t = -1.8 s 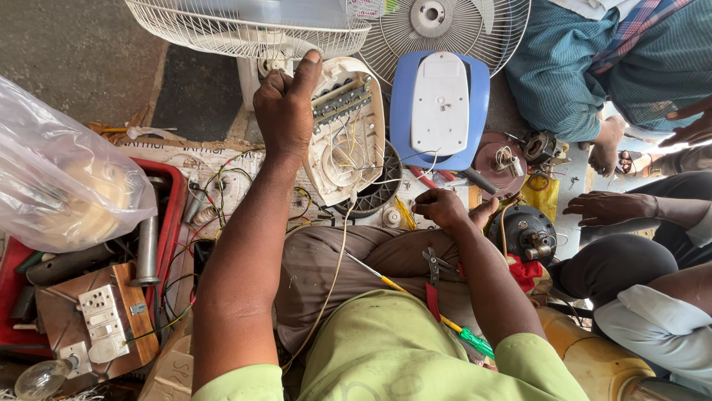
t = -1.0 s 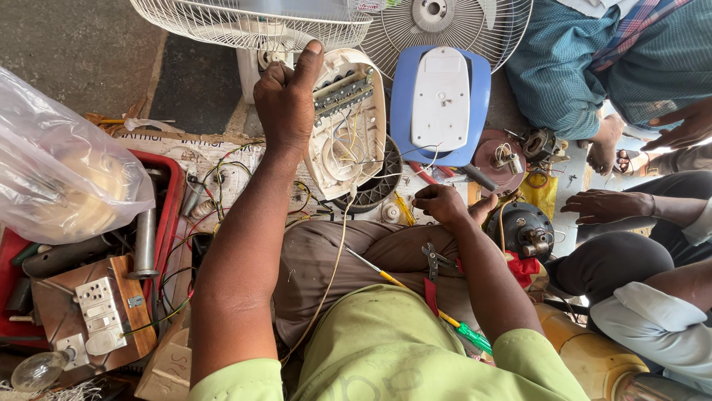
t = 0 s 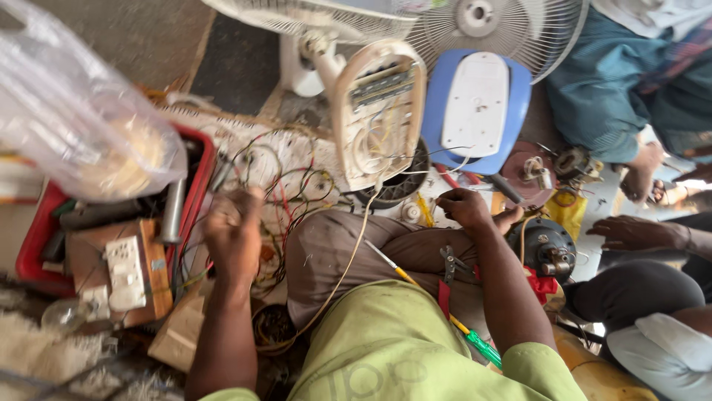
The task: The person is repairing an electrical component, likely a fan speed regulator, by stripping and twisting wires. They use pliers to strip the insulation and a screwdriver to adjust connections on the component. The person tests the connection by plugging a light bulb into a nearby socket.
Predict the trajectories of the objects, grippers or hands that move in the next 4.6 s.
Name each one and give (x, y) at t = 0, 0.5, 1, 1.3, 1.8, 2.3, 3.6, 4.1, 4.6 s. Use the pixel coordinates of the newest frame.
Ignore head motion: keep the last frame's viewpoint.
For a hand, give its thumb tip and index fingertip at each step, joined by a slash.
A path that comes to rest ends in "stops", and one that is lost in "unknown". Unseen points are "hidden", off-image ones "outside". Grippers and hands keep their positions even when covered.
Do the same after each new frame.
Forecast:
round white plug with wires: (127, 299) (127, 299) (119, 292) (114, 289) (114, 297) (201, 164) (316, 148) stops
cream power cord: (358, 243) (358, 243) (358, 243) (358, 243) (358, 243) (358, 243) (358, 243) (358, 226) (366, 219)
left hand: (259, 192)/(259, 190) (27, 291)/(28, 288) (148, 261)/(112, 266) (141, 280)/(107, 305) (118, 280)/(103, 304) (212, 175)/(202, 165) (336, 246)/(335, 245) (393, 271)/(389, 241) (411, 253)/(411, 245)
right hand: (440, 200)/(442, 201) (442, 204)/(443, 201) (447, 204)/(448, 206) (437, 208)/(439, 211) (434, 212)/(436, 215) (436, 207)/(438, 211) (474, 166)/(471, 157) (440, 233)/(439, 231) (436, 236)/(431, 241)

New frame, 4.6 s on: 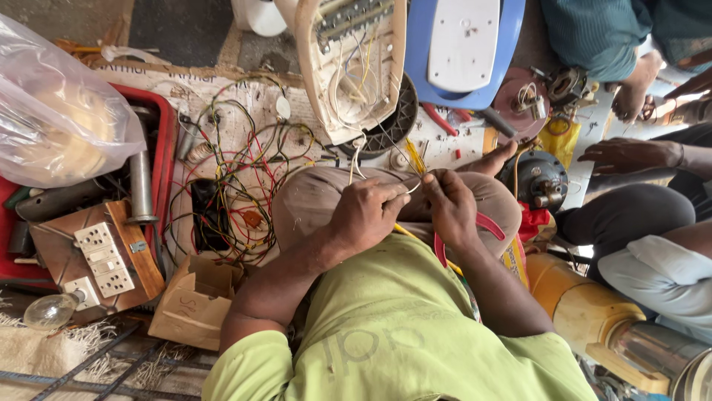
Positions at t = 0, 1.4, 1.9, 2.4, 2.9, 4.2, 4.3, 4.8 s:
cream power cord: (354, 173) (348, 180) (348, 181) (349, 186) (346, 184) (326, 153) (326, 150) (306, 153)
red and yellow printed sack: (523, 245) (523, 245) (523, 245) (523, 245) (523, 245) (523, 245) (527, 249) (528, 277)
left hand: (405, 199)/(404, 191) (385, 211)/(385, 207) (379, 216)/(380, 209) (367, 218)/(366, 213) (356, 224)/(356, 219) (293, 203)/(293, 196) (295, 197)/(294, 192) (283, 191)/(282, 185)
right hand: (429, 178)/(424, 184) (407, 189)/(399, 195) (406, 182)/(393, 197) (402, 200)/(401, 208) (395, 216)/(393, 212) (559, 177)/(556, 172) (563, 174)/(555, 174) (543, 242)/(541, 241)

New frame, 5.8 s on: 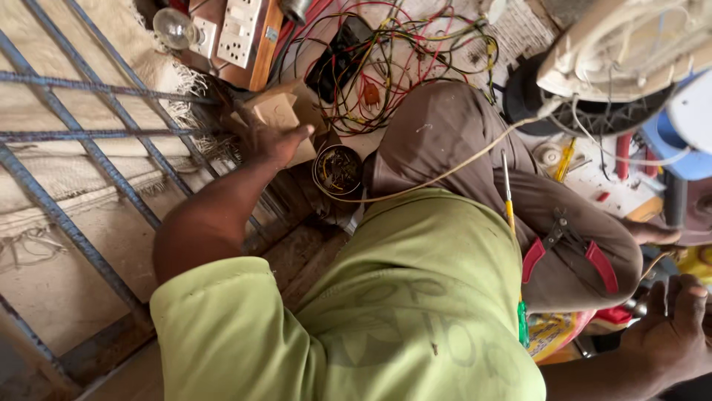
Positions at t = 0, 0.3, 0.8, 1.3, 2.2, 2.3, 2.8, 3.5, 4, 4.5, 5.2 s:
red-handled wire stripper pliers: (564, 245) (564, 245) (564, 245) (564, 245) (545, 227) (545, 226) (544, 226) (551, 232) (550, 226) (564, 219) (648, 323)
small open cardboard box: (278, 117) (289, 141) (256, 143) (257, 128) (265, 138) stops
left hand: (307, 127)/(249, 114) (309, 136)/(276, 118) (317, 160)/(317, 155) (279, 141)/(275, 127) (218, 48)/(229, 56) (203, 51)/(222, 55) (330, 31)/(333, 28) (407, 54)/(405, 55) (365, 45)/(368, 44) outside outside
right hand: (695, 292)/(688, 291) (675, 267)/(673, 272) (644, 223)/(647, 229) (628, 229)/(631, 230) (605, 225)/(611, 225) (604, 226)/(610, 226) (605, 225)/(610, 228) (607, 231)/(612, 235) (606, 226)/(613, 230) (590, 245)/(610, 232) (634, 346)/(657, 326)

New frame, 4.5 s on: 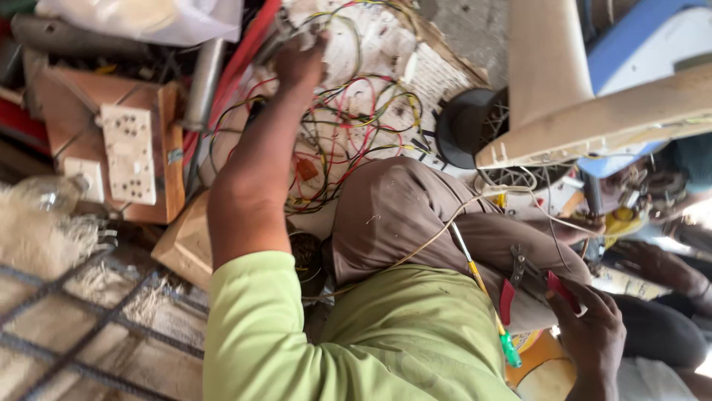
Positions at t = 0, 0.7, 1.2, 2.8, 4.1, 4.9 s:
red-handled wire stripper pliers: (528, 281) (626, 376) (607, 363) (632, 372) (571, 309) (576, 311)
long white insulation sleeve: hidden (244, 107) (521, 268) (486, 318) (626, 281) (649, 299)
left hand: (321, 38)/(307, 41) (257, 129)/(251, 114) (512, 295)/(523, 274) (472, 181)/(476, 164) (598, 266)/(592, 266) (597, 273)/(591, 277)
right hand: (553, 299)/(566, 285) (608, 390)/(620, 366) (569, 358)/(592, 346) (569, 355)/(572, 355) (530, 326)/(534, 294) (537, 328)/(541, 287)

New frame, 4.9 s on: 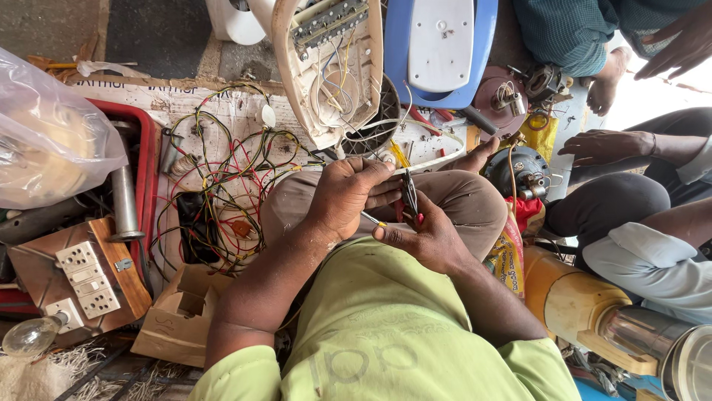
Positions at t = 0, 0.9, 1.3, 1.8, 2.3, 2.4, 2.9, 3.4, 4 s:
red-handled wire stripper pliers: (411, 203) (411, 206) (403, 218) (395, 218) (388, 226) (390, 222) (444, 259) stops
long white insulation sleeve: (439, 159) (436, 164) (440, 164) (443, 174) (436, 185) (424, 187) (329, 223) (338, 266) (164, 321)
left hand: (385, 165)/(393, 170) (389, 170)/(392, 176) (395, 185)/(410, 184) (388, 197)/(411, 192) (384, 205)/(408, 197) (383, 207)/(409, 197) (295, 253)/(313, 246) (311, 275)/(329, 275) (106, 280)/(83, 266)
right hand: (379, 234)/(391, 201) (380, 232)/(382, 202) (384, 248)/(390, 230) (377, 250)/(384, 226) (374, 249)/(381, 234) (373, 250)/(377, 226) (444, 275)/(440, 255) (402, 241)/(394, 198) (274, 314)/(240, 288)

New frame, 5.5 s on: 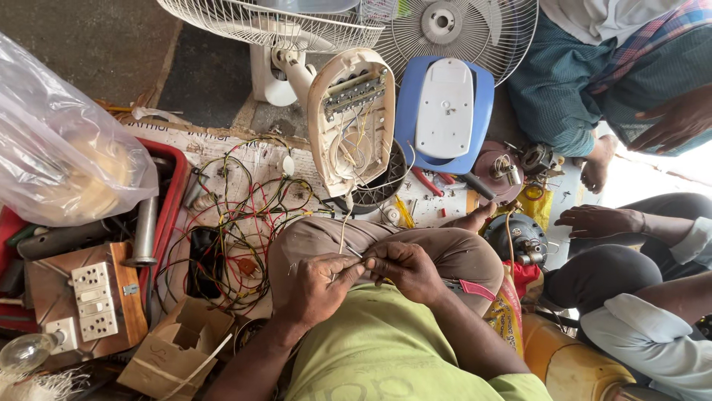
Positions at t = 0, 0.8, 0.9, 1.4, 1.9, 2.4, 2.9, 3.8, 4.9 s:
cream power cord: (344, 232) (354, 208) (348, 215) (357, 220) (366, 217) (359, 222) (348, 211) (359, 206) (350, 198)
short white insulation sleeve piece: (365, 260) (471, 216) (456, 227) (425, 203) (435, 212) (437, 219) (569, 209) (402, 243) (441, 206)
left hand: (361, 267)/(360, 259) (351, 226)/(348, 218) (363, 223)/(362, 213) (391, 223)/(389, 208) (414, 214)/(423, 205) (432, 227)/(430, 218) (394, 226)/(394, 220) (386, 247)/(392, 238) (388, 231)/(392, 218)
right hand: (370, 262)/(365, 264) (483, 214)/(481, 210) (464, 216)/(462, 213) (422, 179)/(419, 178) (449, 194)/(445, 190) (448, 206)/(448, 205) (586, 177)/(574, 185) (405, 242)/(410, 244) (454, 213)/(447, 195)

